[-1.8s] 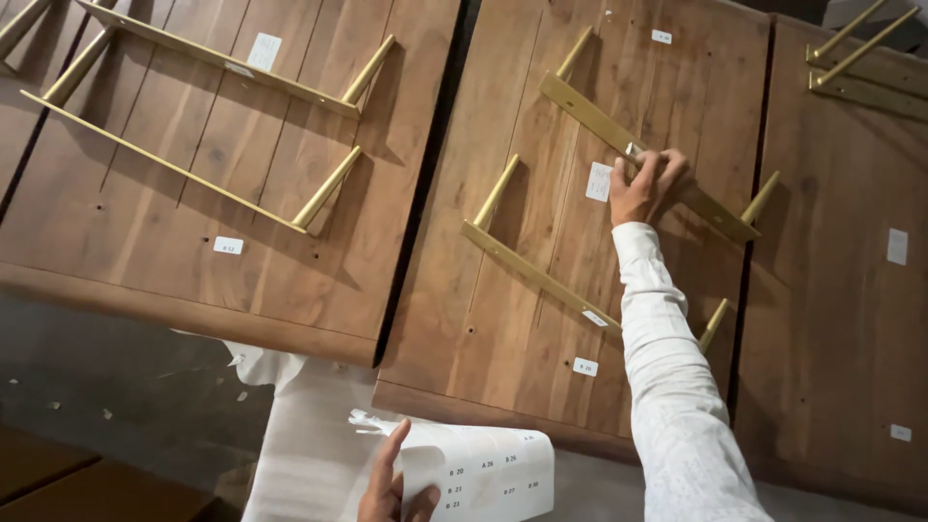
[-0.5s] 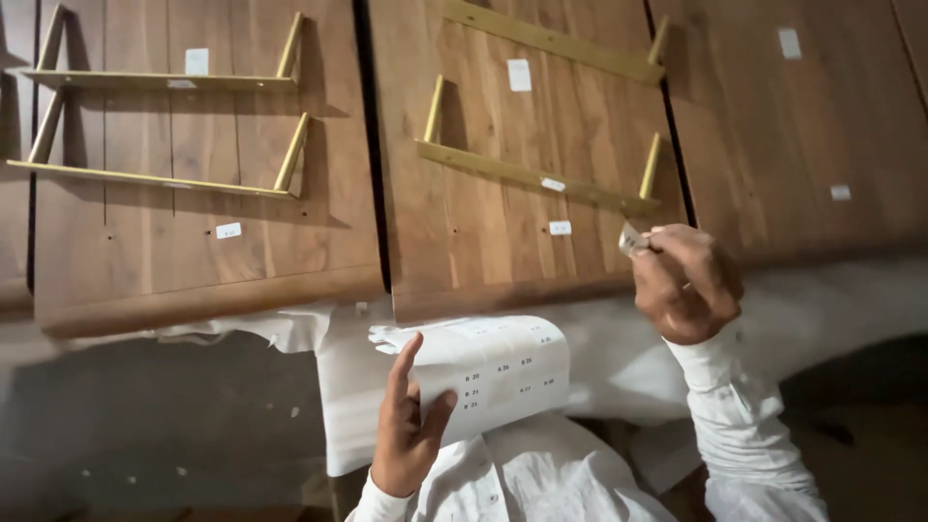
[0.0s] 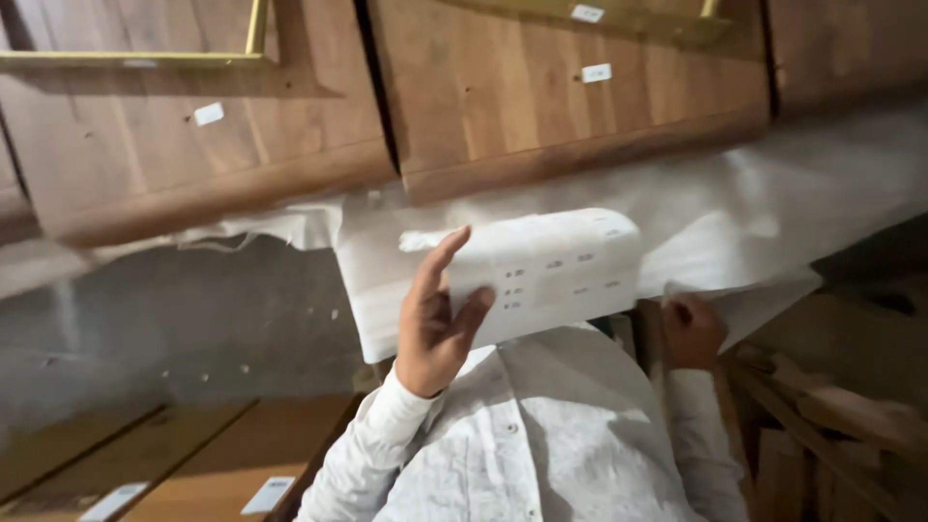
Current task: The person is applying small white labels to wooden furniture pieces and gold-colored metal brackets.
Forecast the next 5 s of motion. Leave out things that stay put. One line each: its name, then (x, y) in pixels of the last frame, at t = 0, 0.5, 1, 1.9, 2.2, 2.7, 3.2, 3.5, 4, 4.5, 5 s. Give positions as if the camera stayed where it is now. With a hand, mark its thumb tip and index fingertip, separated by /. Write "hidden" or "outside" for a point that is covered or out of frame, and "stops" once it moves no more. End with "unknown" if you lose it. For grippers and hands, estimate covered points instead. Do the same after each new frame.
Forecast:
stack of white label sheets: (536, 276) (547, 279) (511, 265) (516, 190) (524, 179) (525, 182) (520, 190) (529, 193) (518, 226) (559, 195) (707, 192)
small white label printed B 20: (515, 273) (526, 268) (535, 252) outside outside outside outside outside outside outside outside
left hand: (491, 295)/(464, 231) (502, 291)/(507, 256) (513, 277)/(509, 226) (482, 207)/(454, 176) (491, 196)/(465, 163) (487, 199)/(461, 170) (483, 205)/(454, 176) (491, 210)/(463, 176) (470, 242)/(438, 215) (508, 208)/(489, 171) (642, 178)/(637, 132)
right hand: (670, 298)/(673, 297) (680, 299)/(687, 292) (542, 266)/(532, 238) outside outside outside outside outside outside (733, 146)/(711, 142) (752, 281)/(727, 274)

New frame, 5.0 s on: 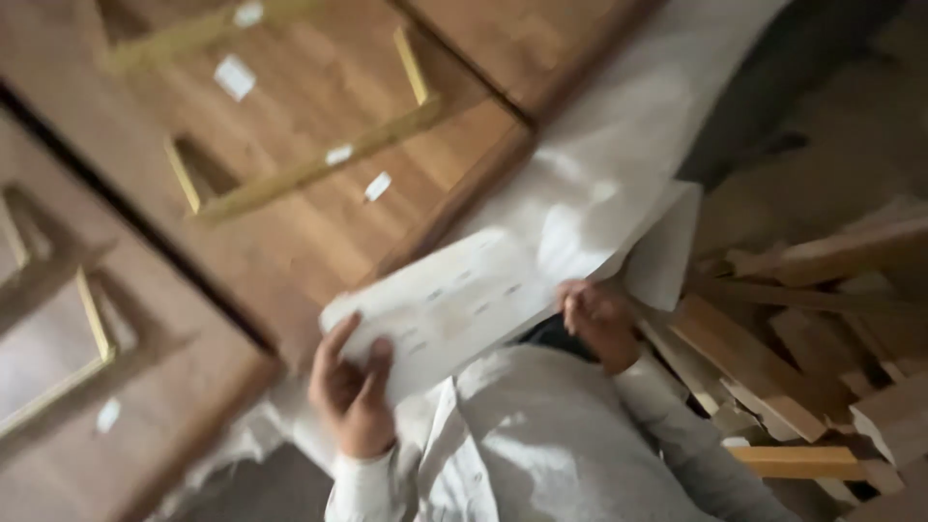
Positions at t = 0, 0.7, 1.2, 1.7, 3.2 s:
stack of white label sheets: (447, 312) (496, 346) (534, 293) (592, 247) (588, 245)
left hand: (386, 349)/(357, 321) (470, 407)/(412, 357) (526, 386)/(446, 341) (461, 384)/(473, 353) (626, 306)/(574, 302)
right hand: (573, 302)/(560, 302) (558, 277)/(532, 245) (576, 232)/(575, 213) (733, 151)/(752, 105) (631, 190)/(605, 187)

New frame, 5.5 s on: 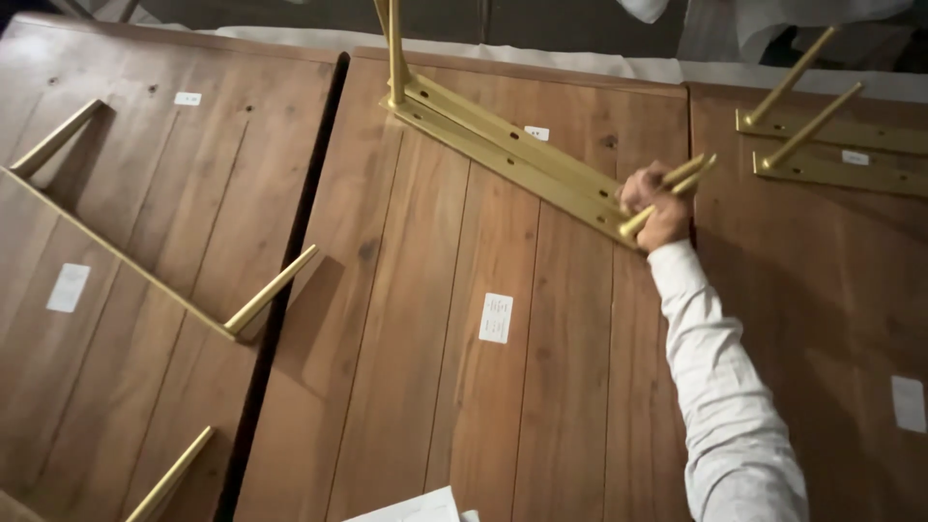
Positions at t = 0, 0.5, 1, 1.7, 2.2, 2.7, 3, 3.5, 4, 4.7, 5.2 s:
gold two-legged metal bracket: (508, 170) (515, 284) (532, 508) (521, 520) outside outside outside outside outside outside outside
gold two-legged metal bracket: (519, 145) (544, 267) outside outside outside outside outside outside outside (504, 442) (510, 361)
right hand: (647, 174)/(647, 188) (600, 363)/(597, 370) outside outside outside outside outside outside (637, 521)/outside (659, 429)/(659, 422) (641, 367)/(635, 369)

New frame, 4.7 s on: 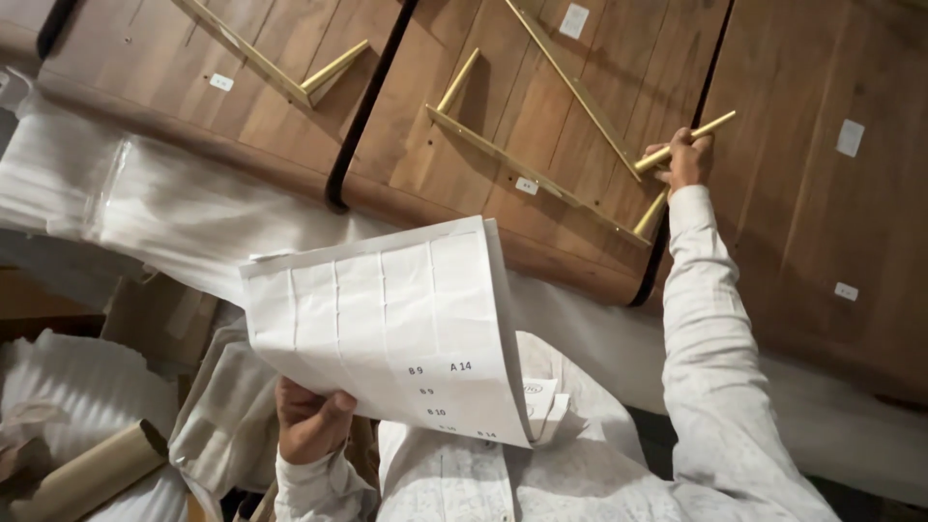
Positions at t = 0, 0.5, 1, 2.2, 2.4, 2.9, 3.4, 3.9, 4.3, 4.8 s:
stack of white label sheets: (389, 331) (393, 308) (409, 316) (383, 291) (381, 290) (385, 294) (383, 292) (381, 293) (388, 292) (389, 294)
gold two-legged metal bracket: (571, 83) (570, 82) (567, 72) (532, 104) stops
left hand: (341, 396)/(327, 358) (351, 375)/(335, 340) (375, 378)/(359, 347) (347, 334)/(324, 313) (347, 335)/(320, 310) (350, 338)/(326, 311) (350, 337)/(326, 310) (347, 337)/(323, 307) (350, 332)/(329, 305) (358, 333)/(336, 304)
right hand: (675, 132)/(677, 132) (669, 128)/(663, 132) (680, 94)/(701, 83) (567, 208)/(570, 201) (572, 209)/(579, 203) (564, 209)/(568, 200) (567, 198)/(572, 204) (563, 193)/(567, 198) (547, 210)/(565, 217) (518, 233)/(524, 237)

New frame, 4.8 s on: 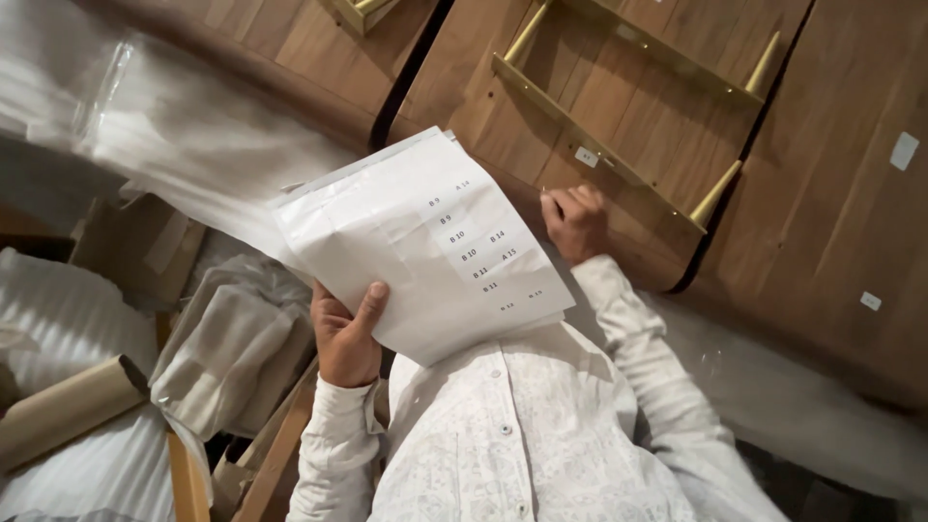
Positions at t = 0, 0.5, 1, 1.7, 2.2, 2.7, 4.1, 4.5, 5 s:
stack of white label sheets: (420, 246) (442, 243) (485, 242) (490, 261) (499, 273) (496, 274) (451, 179) (451, 184) (448, 190)
left hand: (383, 287)/(355, 248) (399, 284)/(375, 248) (440, 285)/(421, 244) (446, 305)/(424, 265) (457, 336)/(445, 303) (457, 334)/(441, 298) (392, 215)/(390, 161) (395, 212)/(395, 163) (395, 205)/(396, 158)
right hand: (548, 196)/(553, 201) (598, 350)/(598, 344) (590, 379)/(593, 375) (579, 369)/(584, 367) (646, 319)/(668, 276) (618, 290)/(629, 241) (521, 261)/(553, 221) (517, 266)/(544, 222) (511, 269)/(537, 223)

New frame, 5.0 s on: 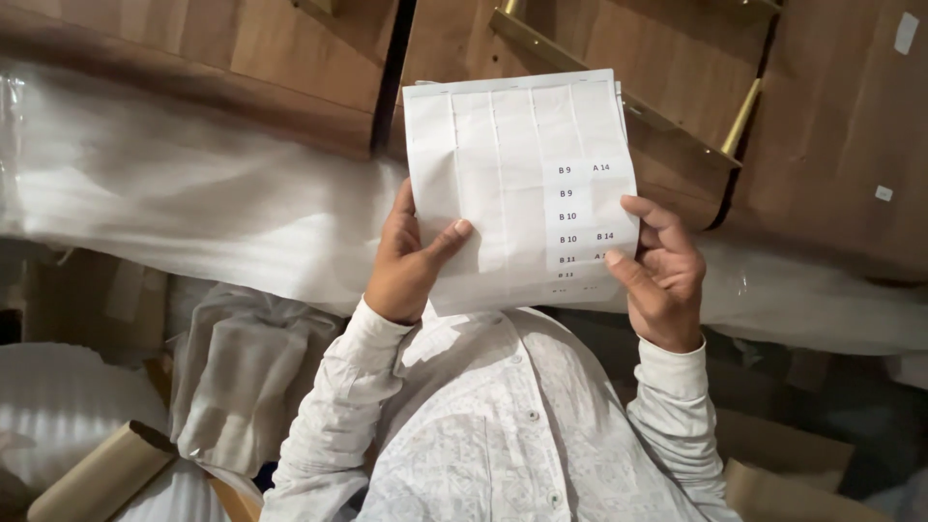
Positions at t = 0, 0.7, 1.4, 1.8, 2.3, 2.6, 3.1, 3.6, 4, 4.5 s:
stack of white label sheets: (519, 191) (514, 205) (498, 196) (501, 198) (502, 200) (496, 203) (491, 203) (485, 202) (482, 205) (467, 206)
left hand: (469, 225)/(446, 168) (462, 222)/(440, 172) (453, 236)/(417, 176) (455, 237)/(420, 175) (456, 237)/(425, 176) (453, 237)/(423, 178) (449, 241)/(420, 187) (445, 240)/(415, 186) (443, 242)/(413, 190) (429, 243)/(397, 190)
right hand: (610, 257)/(626, 201) (590, 265)/(590, 220) (581, 263)/(585, 207) (582, 267)/(585, 211) (579, 269)/(584, 215) (575, 268)/(578, 218) (567, 271)/(563, 225) (565, 267)/(561, 223) (562, 270)/(556, 226) (547, 272)/(541, 232)

